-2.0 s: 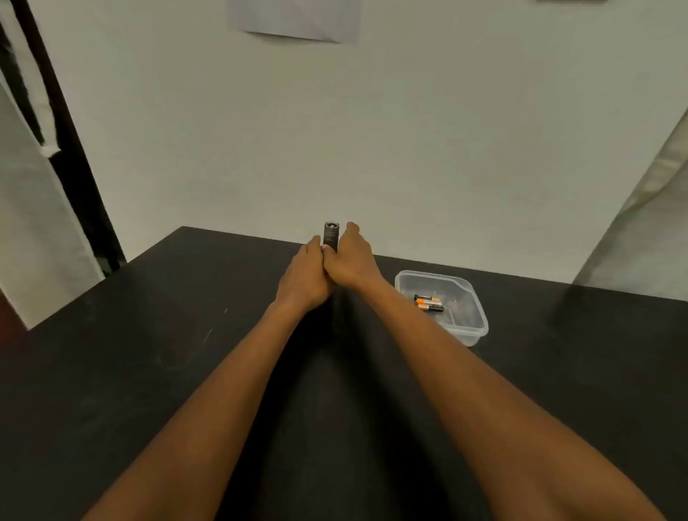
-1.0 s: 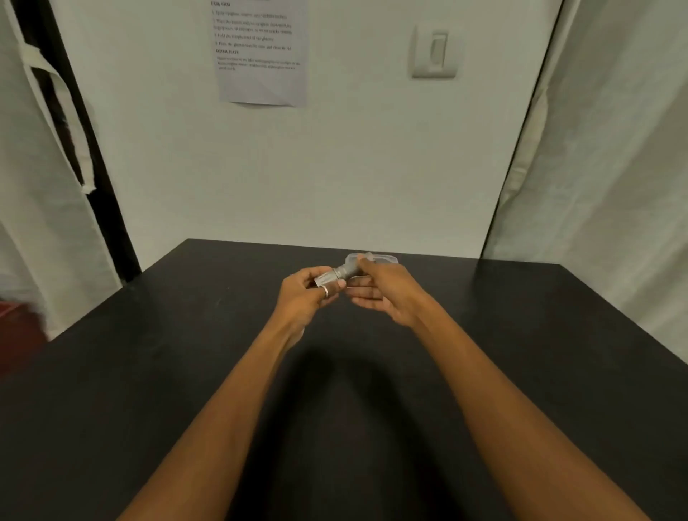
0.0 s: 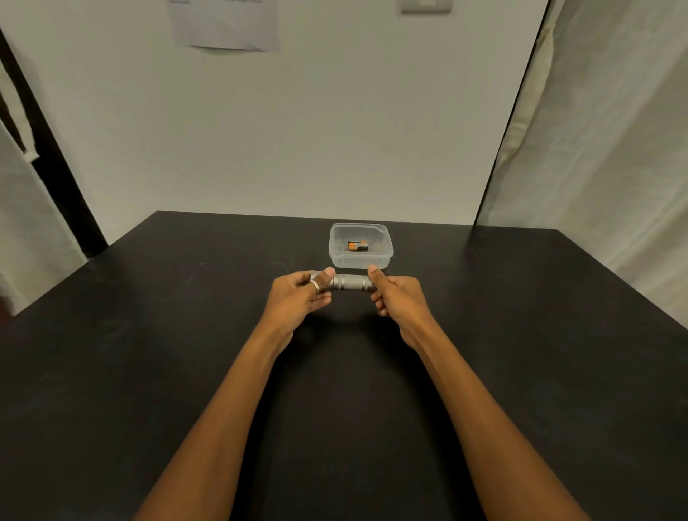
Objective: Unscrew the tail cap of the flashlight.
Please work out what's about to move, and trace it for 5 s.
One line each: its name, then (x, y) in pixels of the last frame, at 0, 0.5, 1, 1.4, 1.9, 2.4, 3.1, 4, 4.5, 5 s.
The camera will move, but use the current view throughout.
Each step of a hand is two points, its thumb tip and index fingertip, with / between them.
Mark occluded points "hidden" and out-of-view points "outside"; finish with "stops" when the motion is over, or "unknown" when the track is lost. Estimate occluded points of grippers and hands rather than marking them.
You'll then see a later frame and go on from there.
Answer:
right hand: (372, 265)/(366, 289) (370, 279)/(364, 274) (369, 274)/(363, 285) (373, 268)/(365, 285) (371, 268)/(365, 282) (373, 269)/(365, 282) (371, 277)/(367, 270) stops

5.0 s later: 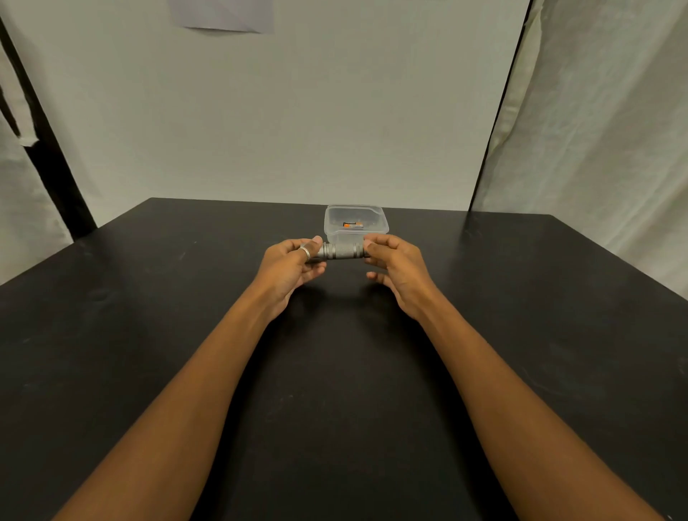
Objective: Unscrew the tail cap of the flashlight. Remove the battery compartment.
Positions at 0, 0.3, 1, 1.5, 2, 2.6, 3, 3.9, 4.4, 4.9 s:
silver flashlight body: (333, 250) (334, 251) (335, 252) (333, 250) (329, 249) (327, 247) (328, 247) (333, 232) (338, 242) (331, 253)
silver tail cap: (365, 249) (367, 251) (367, 250) (367, 245) (382, 247) (377, 266) (378, 269) (380, 277) stops
left hand: (319, 240)/(320, 246) (319, 240)/(321, 245) (320, 240)/(321, 245) (318, 240)/(319, 245) (315, 238)/(316, 244) (314, 237)/(316, 244) (314, 237)/(315, 244) (322, 225)/(311, 210) (335, 255)/(329, 228) (333, 270)/(329, 246)
right hand: (366, 244)/(362, 242) (365, 251)/(361, 243) (367, 243)/(361, 252) (368, 248)/(365, 240) (380, 254)/(379, 238) (373, 274)/(379, 262) (366, 271)/(379, 252) (358, 253)/(353, 242) (371, 242)/(370, 232) (368, 234)/(368, 225)

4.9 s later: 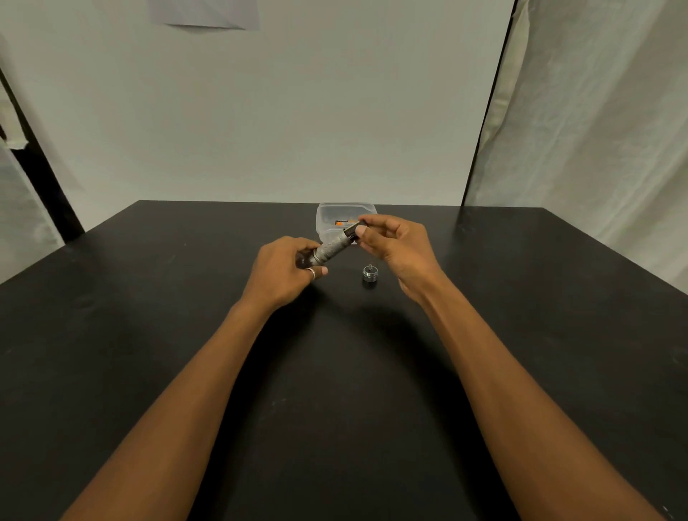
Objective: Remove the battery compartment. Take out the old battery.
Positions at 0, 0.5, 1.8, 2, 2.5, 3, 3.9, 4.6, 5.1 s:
silver flashlight body: (323, 252) (306, 250) (304, 240) stops
black battery holder: (354, 230) (366, 231) (345, 244) (347, 246) (346, 248) (350, 250) (350, 254) (345, 256) (343, 259)
black and copper battery: hidden (364, 233) (348, 246) (349, 249) (350, 251) (352, 250) (351, 253) (349, 254) (362, 246)
left hand: (325, 269)/(320, 245) (319, 269)/(305, 252) (340, 250)/(352, 247) (340, 248)/(354, 249) (341, 251)/(353, 253) stops
right hand: (359, 232)/(359, 222) (377, 230)/(377, 223) (340, 262)/(349, 232) (342, 268)/(350, 233) (344, 269)/(352, 236) (346, 262)/(355, 231) (347, 264)/(357, 237) (348, 261)/(348, 250) (353, 253)/(343, 250)

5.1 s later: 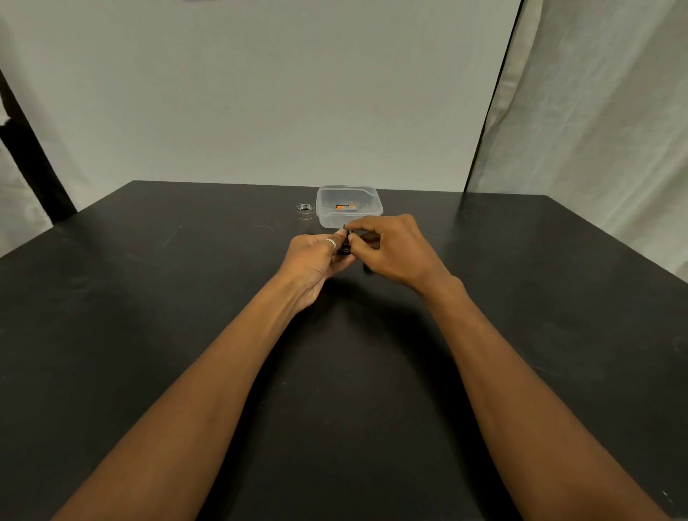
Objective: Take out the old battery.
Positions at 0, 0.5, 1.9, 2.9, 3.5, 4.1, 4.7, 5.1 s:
black and copper battery: (366, 229) (379, 221) (383, 267) stops
orange and silver battery: hidden hidden hidden (355, 234) (359, 244) (355, 236) (390, 215) (393, 258)
right hand: (355, 237)/(345, 234) (374, 225)/(367, 218) (354, 257)/(356, 217) (356, 242)/(357, 212) (367, 243)/(365, 226) (341, 255)/(361, 228) (391, 215)/(400, 206) (393, 254)/(389, 253)

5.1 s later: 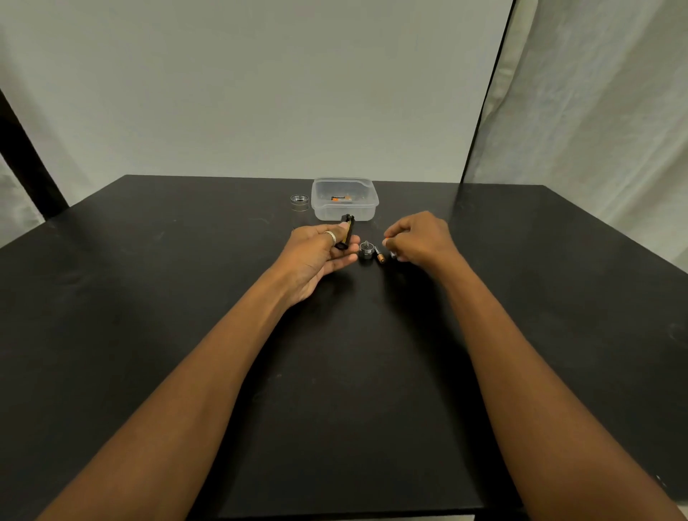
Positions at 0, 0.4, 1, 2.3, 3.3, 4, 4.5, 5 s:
yellow and silver battery: (349, 232) (349, 233) (344, 233) (344, 230) (349, 230) (365, 222) (394, 251) (391, 255)
right hand: (390, 245)/(385, 244) (386, 248)/(380, 250) (361, 220)/(360, 212) (343, 243)/(350, 218) (351, 238)/(344, 227) (372, 223)/(375, 219) (407, 244)/(407, 250) (403, 243)/(401, 251)

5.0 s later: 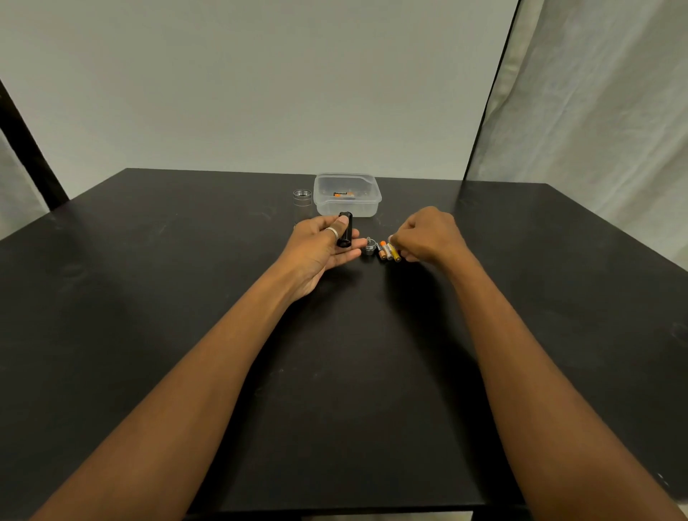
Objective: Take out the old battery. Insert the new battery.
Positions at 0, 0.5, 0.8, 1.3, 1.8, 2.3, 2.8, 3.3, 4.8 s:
orange-tipped battery: (344, 196) (344, 196) (344, 196) (344, 196) (344, 196) (344, 185) (345, 174) (341, 194) hidden
left hand: (344, 219)/(351, 222) (345, 218)/(352, 223) (341, 218)/(351, 223) (339, 218)/(350, 221) (341, 218)/(350, 220) (340, 217)/(348, 219) (338, 217)/(351, 218) (337, 216)/(353, 221) (357, 212)/(369, 222)
right hand: (406, 239)/(404, 248) (404, 242)/(398, 250) (375, 208)/(363, 197) (356, 205)/(349, 207) (360, 195)/(347, 198) (351, 204)/(344, 207) (348, 175)/(339, 165) (352, 205)/(355, 201) (356, 210)/(351, 210)

